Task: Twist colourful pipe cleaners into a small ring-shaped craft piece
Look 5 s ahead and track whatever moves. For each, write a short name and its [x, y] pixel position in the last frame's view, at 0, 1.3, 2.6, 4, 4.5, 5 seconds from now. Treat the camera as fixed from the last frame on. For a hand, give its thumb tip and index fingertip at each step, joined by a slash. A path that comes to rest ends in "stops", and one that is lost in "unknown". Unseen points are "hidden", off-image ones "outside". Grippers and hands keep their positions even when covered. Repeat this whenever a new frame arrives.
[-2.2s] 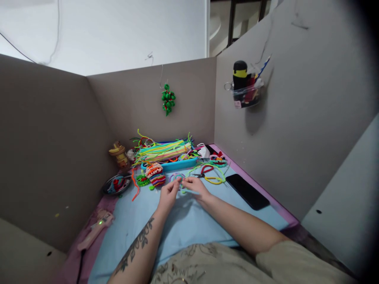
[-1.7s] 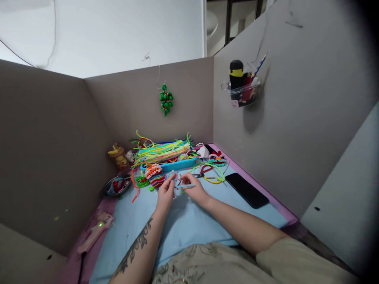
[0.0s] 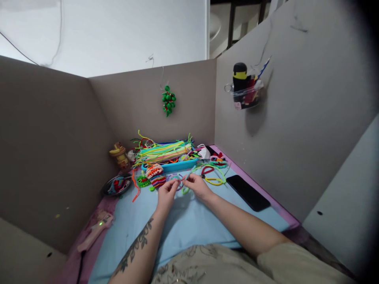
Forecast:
left hand: [178, 183]/[179, 180] [184, 189]/[182, 183] [180, 187]/[180, 180] [178, 184]/[178, 179] stops
right hand: [182, 181]/[183, 181] [188, 174]/[187, 179] [184, 180]/[186, 185] [183, 181]/[185, 185] [191, 176]/[188, 174] [189, 179]/[187, 180]

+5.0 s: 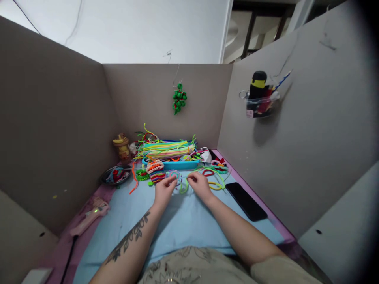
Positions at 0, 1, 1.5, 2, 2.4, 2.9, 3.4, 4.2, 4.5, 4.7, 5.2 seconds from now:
left hand: [178, 181]/[177, 177] [181, 184]/[181, 179] [181, 183]/[180, 178] [180, 183]/[179, 178] [180, 183]/[179, 179] [178, 182]/[177, 177] [180, 182]/[178, 174] [175, 178]/[174, 184] stops
right hand: [190, 178]/[188, 179] [186, 178]/[188, 179] [186, 180]/[188, 182] [181, 184]/[182, 182] [182, 184]/[185, 181] [175, 200]/[177, 195] [183, 181]/[183, 180] [183, 181]/[185, 184] [183, 181]/[186, 186] [184, 181]/[187, 186] [184, 181]/[190, 186]

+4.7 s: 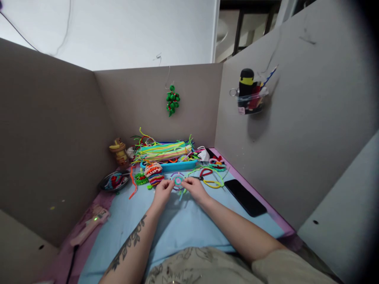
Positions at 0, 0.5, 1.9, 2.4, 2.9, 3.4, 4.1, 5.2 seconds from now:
left hand: [175, 182]/[175, 186] [175, 182]/[174, 186] [174, 180]/[173, 181] [179, 184]/[176, 190] [181, 187]/[180, 192] [178, 187]/[177, 191] [177, 185]/[176, 185] [175, 182]/[174, 185]
right hand: [182, 183]/[186, 187] [181, 183]/[188, 186] [183, 179]/[184, 181] [185, 179]/[186, 180] [184, 180]/[184, 184] [183, 181]/[182, 185] [186, 180]/[186, 184] [183, 180]/[183, 182]

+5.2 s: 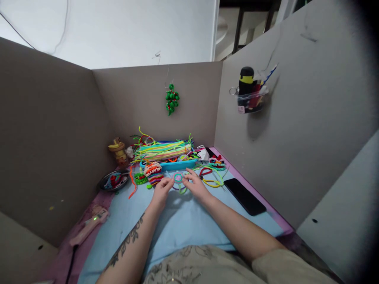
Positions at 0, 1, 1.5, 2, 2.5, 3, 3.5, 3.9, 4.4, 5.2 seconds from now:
pastel pipe cleaner ring craft: [178, 179] [182, 185] [183, 186] [180, 181] [178, 175] [178, 179] [179, 178] [180, 181] [180, 181] [177, 178]
left hand: [174, 181]/[174, 184] [177, 183]/[177, 188] [180, 184]/[179, 191] [176, 181]/[177, 184] [175, 180]/[176, 182] [176, 181]/[177, 183] [175, 181]/[176, 181] [180, 186]/[180, 187] [181, 187]/[179, 189] [175, 181]/[176, 182]
right hand: [182, 179]/[183, 181] [182, 185]/[184, 187] [182, 185]/[183, 187] [185, 176]/[184, 173] [179, 180]/[178, 181] [178, 182]/[181, 186] [180, 181]/[182, 183] [182, 182]/[184, 183] [182, 182]/[183, 185] [182, 178]/[183, 179]

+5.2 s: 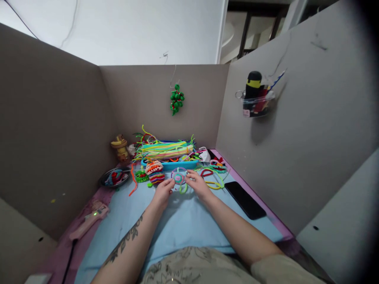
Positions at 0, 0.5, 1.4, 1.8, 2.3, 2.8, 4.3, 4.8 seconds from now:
left hand: [177, 181]/[178, 182] [177, 180]/[176, 182] [180, 183]/[180, 185] [181, 183]/[181, 184] [184, 187]/[183, 187] [179, 181]/[174, 175] unknown
right hand: [184, 178]/[184, 180] [186, 177]/[185, 175] [185, 180]/[185, 176] [185, 181]/[184, 177] [186, 186]/[188, 187] [184, 181]/[185, 184] [180, 188]/[182, 182] [189, 176]/[190, 176]

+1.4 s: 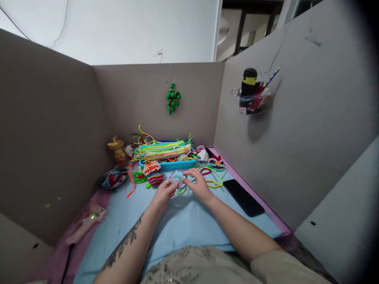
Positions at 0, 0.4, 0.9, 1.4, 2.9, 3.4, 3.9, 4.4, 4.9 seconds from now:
left hand: [178, 183]/[178, 185] [179, 183]/[180, 184] [182, 187]/[182, 186] [177, 181]/[172, 175] unknown
right hand: [184, 180]/[183, 176] [183, 181]/[182, 177] [184, 186]/[186, 187] [182, 181]/[183, 184] [178, 188]/[180, 182] [187, 176]/[188, 176] [187, 180]/[187, 179] [185, 177]/[184, 179] [184, 178]/[185, 181]

